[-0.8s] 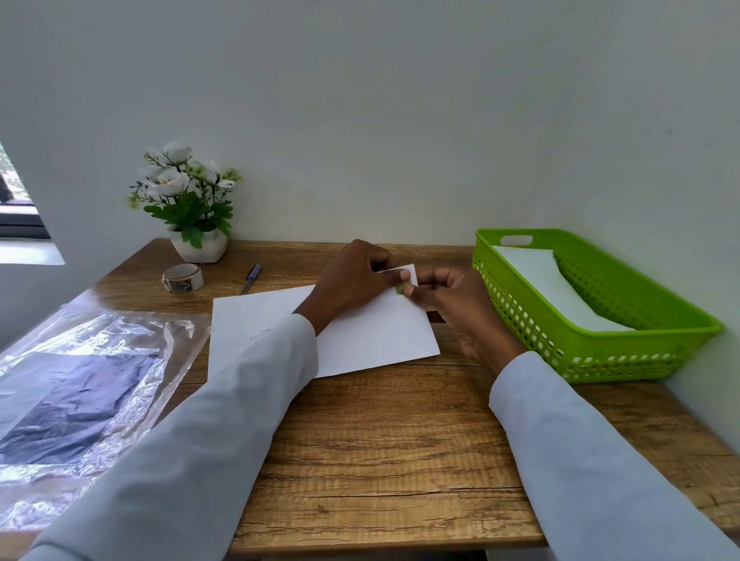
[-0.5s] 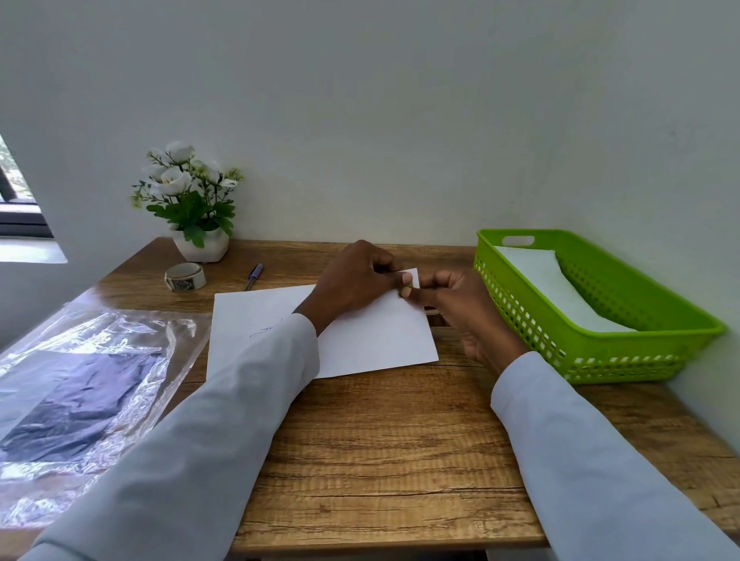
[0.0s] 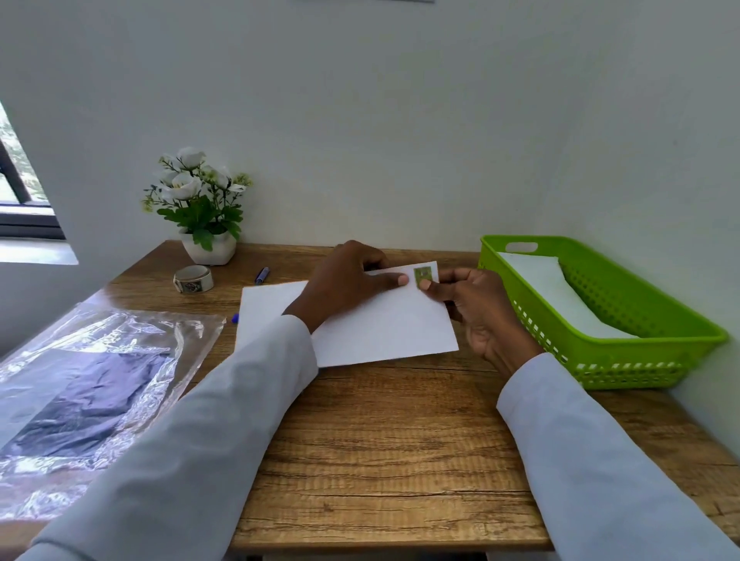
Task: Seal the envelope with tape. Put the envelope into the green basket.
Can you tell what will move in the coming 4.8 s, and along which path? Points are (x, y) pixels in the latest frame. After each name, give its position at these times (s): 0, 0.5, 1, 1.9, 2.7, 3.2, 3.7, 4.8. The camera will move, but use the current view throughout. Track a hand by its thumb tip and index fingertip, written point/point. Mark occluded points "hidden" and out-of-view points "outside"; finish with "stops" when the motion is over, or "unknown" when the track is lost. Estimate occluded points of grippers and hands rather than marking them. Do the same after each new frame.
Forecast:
white envelope: (347, 322) (360, 257) (404, 264) (586, 284) (577, 298) (578, 275) (578, 312) (577, 319)
left hand: (407, 275)/(386, 286) (294, 243)/(270, 233) (352, 176)/(342, 180) (523, 262)/(516, 246) (542, 276)/(524, 249) (524, 208)/(523, 219) (536, 249)/(534, 245) (568, 254)/(541, 219)
right hand: (418, 287)/(424, 281) (436, 253)/(441, 247) (435, 249)/(428, 252) (603, 273)/(620, 265) (611, 298)/(614, 290) (631, 278)/(619, 273) (629, 313)/(623, 299) (538, 271)/(551, 227)

